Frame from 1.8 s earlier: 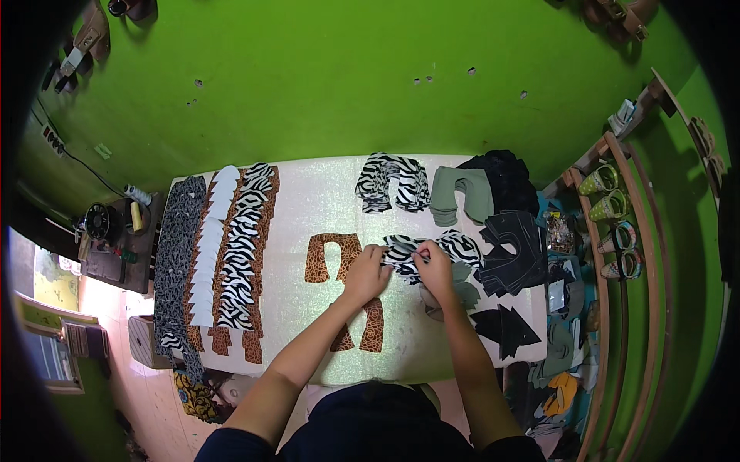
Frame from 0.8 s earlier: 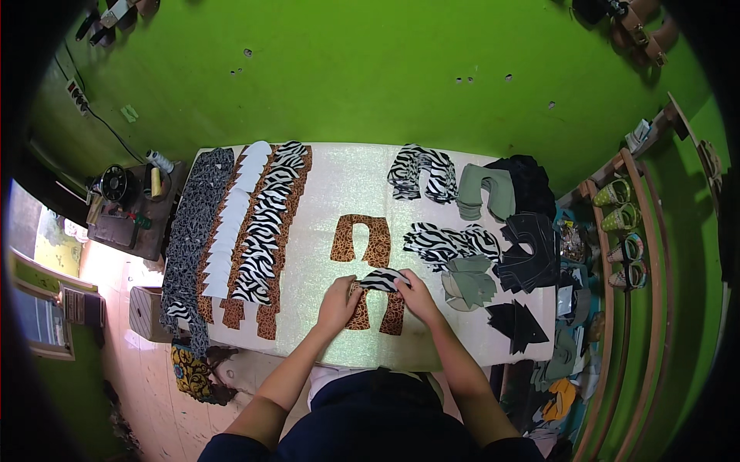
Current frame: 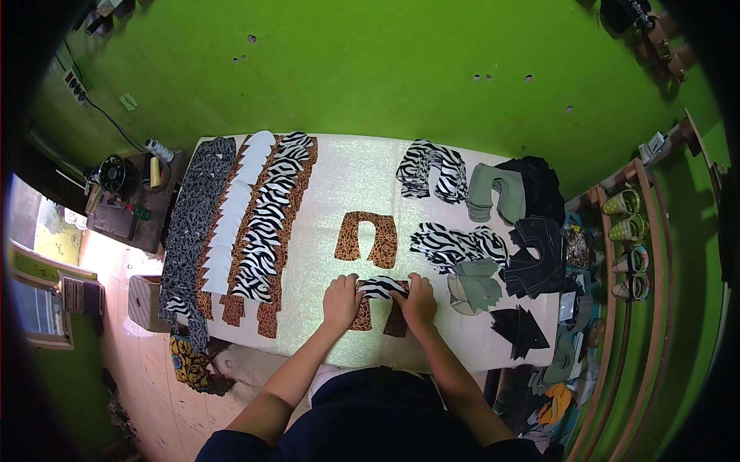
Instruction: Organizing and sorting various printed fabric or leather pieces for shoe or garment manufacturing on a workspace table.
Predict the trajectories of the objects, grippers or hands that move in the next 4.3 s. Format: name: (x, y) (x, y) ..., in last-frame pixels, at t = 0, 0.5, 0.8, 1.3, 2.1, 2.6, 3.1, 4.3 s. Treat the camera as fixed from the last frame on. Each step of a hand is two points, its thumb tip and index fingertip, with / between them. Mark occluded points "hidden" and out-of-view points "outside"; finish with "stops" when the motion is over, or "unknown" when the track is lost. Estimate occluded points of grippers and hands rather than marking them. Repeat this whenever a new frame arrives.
leopard-print U-shaped piece: (395, 314) (395, 314) (395, 314) (399, 312) (350, 322) (270, 326) (264, 325) (264, 324)
small zebra-print piece: (380, 286) (382, 287) (383, 286) (383, 286) (334, 296) (256, 300) (251, 299) (249, 302)
left hand: (364, 292)/(357, 282) (361, 292)/(358, 275) (359, 290)/(358, 280) (358, 287)/(358, 281) (317, 300)/(303, 280) (246, 303)/(238, 291) (245, 303)/(241, 290) (345, 255)/(336, 243)
right hand: (394, 291)/(409, 279) (399, 295)/(411, 280) (401, 296)/(409, 281) (401, 292)/(403, 282) (361, 300)/(364, 283) (280, 308)/(288, 286) (281, 308)/(282, 289) (401, 254)/(410, 252)

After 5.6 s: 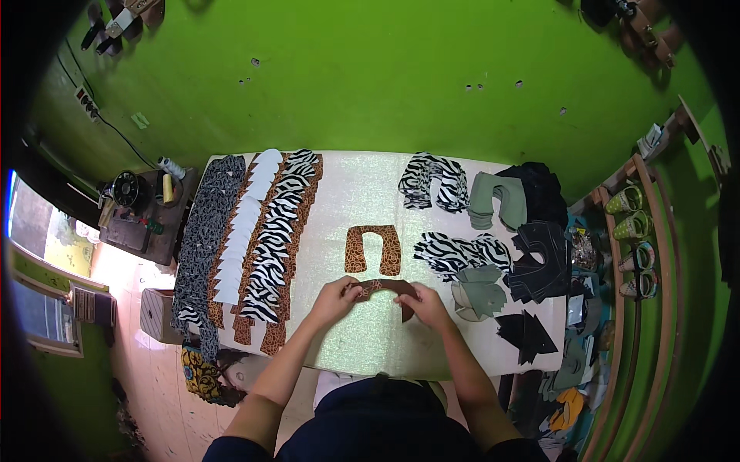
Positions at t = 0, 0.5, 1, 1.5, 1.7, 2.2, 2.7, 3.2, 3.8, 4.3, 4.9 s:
leopard-print U-shaped piece: (401, 289) (404, 324) stops
small zebra-print piece: hidden hidden (433, 249) (402, 292) (395, 291) (389, 284) (395, 288) (381, 288) (388, 296) stops
small zebra-print piece: hidden hidden hidden hidden hidden (393, 287) (398, 299) (441, 283) stops
left hand: (360, 289)/(357, 287) (373, 291)/(372, 282) (394, 281)/(393, 273) (394, 294)/(393, 286) (380, 292)/(380, 289) (388, 295)/(376, 279) (390, 299)/(391, 285) (383, 302)/(377, 281) (373, 301)/(370, 298) (373, 303)/(368, 301) (372, 306)/(359, 291)
right hand: (401, 297)/(399, 289) (422, 305)/(429, 298) (443, 264)/(439, 238) (403, 306)/(403, 284) (405, 300)/(408, 291) (401, 298)/(405, 294) (403, 305)/(399, 301) (414, 298)/(419, 278) (406, 299)/(409, 295) (405, 301)/(408, 298) (370, 328)/(374, 305)

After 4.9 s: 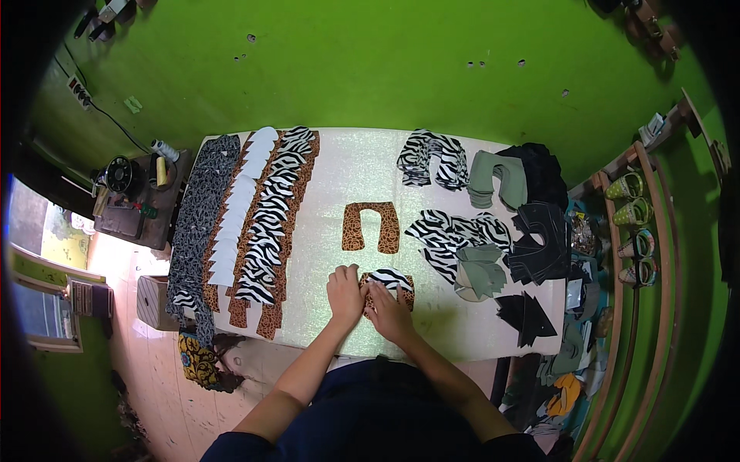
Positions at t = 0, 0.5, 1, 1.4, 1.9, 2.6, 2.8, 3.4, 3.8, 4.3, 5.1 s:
leopard-print U-shaped piece: (407, 298) (407, 298) (407, 298) (402, 310) (369, 315) (256, 321) (256, 323) (269, 322) stops
small zebra-print piece: (388, 280) (387, 278) (389, 279) (389, 280) (363, 288) (251, 295) (249, 296) (250, 293) (254, 299) stops
leopard-print U-shaped piece: (386, 213) (386, 213) (386, 213) (386, 213) (386, 213) (386, 213) (386, 213) (386, 213) (386, 213) (384, 211) (392, 282)
left hand: (369, 285)/(356, 271) (365, 285)/(346, 262) (369, 281)/(376, 264) (371, 281)/(371, 271) (350, 288)/(350, 281) (251, 303)/(247, 297) (250, 305)/(247, 296) (273, 311)/(270, 295) (339, 277)/(340, 264) (365, 247)/(361, 230) (366, 311)/(362, 302)
right hand: (368, 308)/(372, 284) (398, 305)/(410, 280) (402, 297)/(409, 277) (403, 297)/(411, 275) (383, 293)/(387, 288) (279, 306)/(288, 300) (280, 308)/(289, 296) (278, 316)/(281, 298) (380, 265)/(384, 255) (391, 252)/(387, 236) (390, 310)/(394, 303)

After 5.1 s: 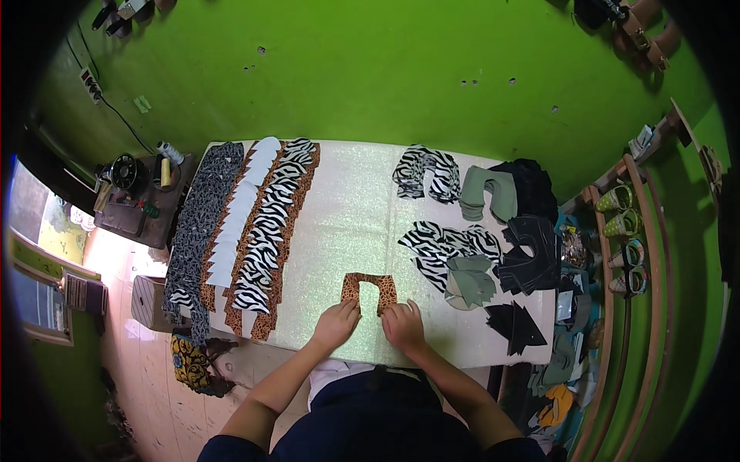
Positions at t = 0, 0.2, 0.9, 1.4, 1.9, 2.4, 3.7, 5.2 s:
small zebra-print piece: (431, 270) (431, 270) (407, 283) (379, 286) (370, 279) (370, 280) (281, 295) (259, 298)
leopard-print U-shaped piece: (384, 284) (384, 309) (384, 309) (384, 309) (384, 309) (384, 309) (260, 321) (260, 310)
left hand: (359, 318)/(356, 309) (369, 312)/(364, 305) (386, 304)/(386, 286) (366, 290)/(360, 286) (354, 284)/(348, 279) (353, 284)/(341, 273) (268, 297)/(268, 291) (261, 322)/(262, 301)
right hand: (383, 318)/(386, 312) (401, 295)/(411, 283) (415, 290)/(418, 289) (390, 291)/(392, 284) (386, 285)/(390, 279) (389, 286)/(400, 276) (303, 300)/(309, 293) (265, 320)/(272, 301)

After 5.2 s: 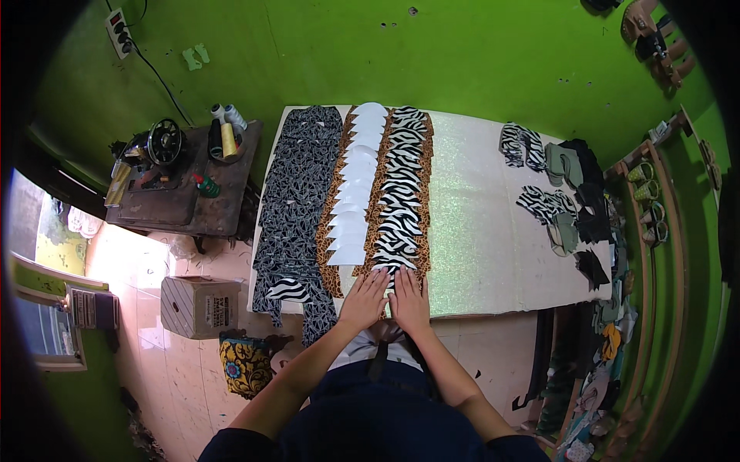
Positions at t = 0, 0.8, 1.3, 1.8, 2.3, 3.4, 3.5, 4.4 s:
leopard-print U-shaped piece: (416, 280) (409, 289) (409, 302) stops
zebra-print U-shaped piece: (530, 137) (530, 137) (530, 137) (530, 137) (530, 137) (533, 140) (534, 141) (520, 231)
left hand: (387, 299)/(387, 275) (393, 292)/(393, 273) (485, 265)/(484, 251) (513, 252)/(512, 244) (500, 163)/(488, 155) (509, 158)/(493, 140) (511, 160)/(491, 144) (490, 238)/(481, 234)
right hand: (391, 295)/(398, 273) (403, 293)/(401, 278) (491, 258)/(488, 254) (515, 254)/(513, 251) (538, 163)/(539, 156) (526, 159)/(534, 150) (530, 157)/(537, 149) (518, 249)/(520, 240)

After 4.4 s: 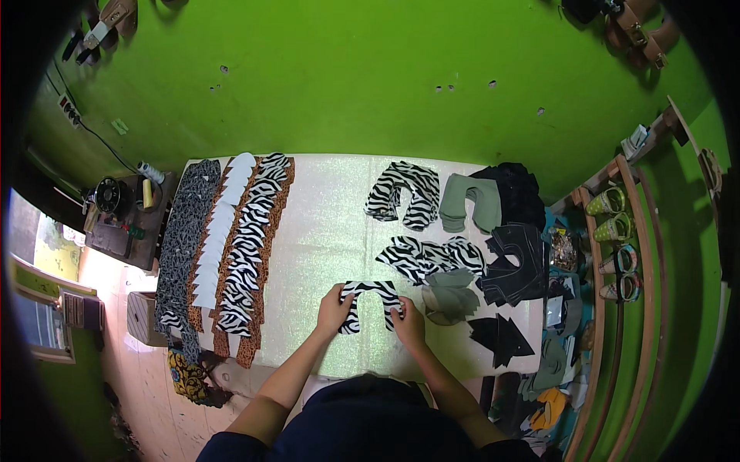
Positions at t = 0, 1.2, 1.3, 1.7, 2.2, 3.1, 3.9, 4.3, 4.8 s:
zebra-print U-shaped piece: (384, 291) (388, 308) (388, 308) (388, 308) (388, 308) (384, 296) (326, 197) (328, 170) (327, 172)
small zebra-print piece: (399, 253) (379, 269) (376, 286) (371, 282) (375, 285) (373, 288) (318, 194) (318, 169) (313, 162)
left hand: (352, 295)/(347, 289) (370, 289)/(364, 272) (369, 291)/(364, 274) (352, 288)/(351, 284) (360, 293)/(352, 290) (356, 295)/(346, 285) (299, 200)/(294, 194) (300, 174)/(296, 169) (320, 173)/(317, 167)
right hand: (390, 309)/(399, 297) (393, 274)/(397, 269) (385, 283)/(385, 276) (385, 287)/(389, 279) (391, 290)/(396, 283) (387, 294)/(396, 293) (337, 202)/(343, 200) (336, 176)/(345, 174) (360, 178)/(362, 170)

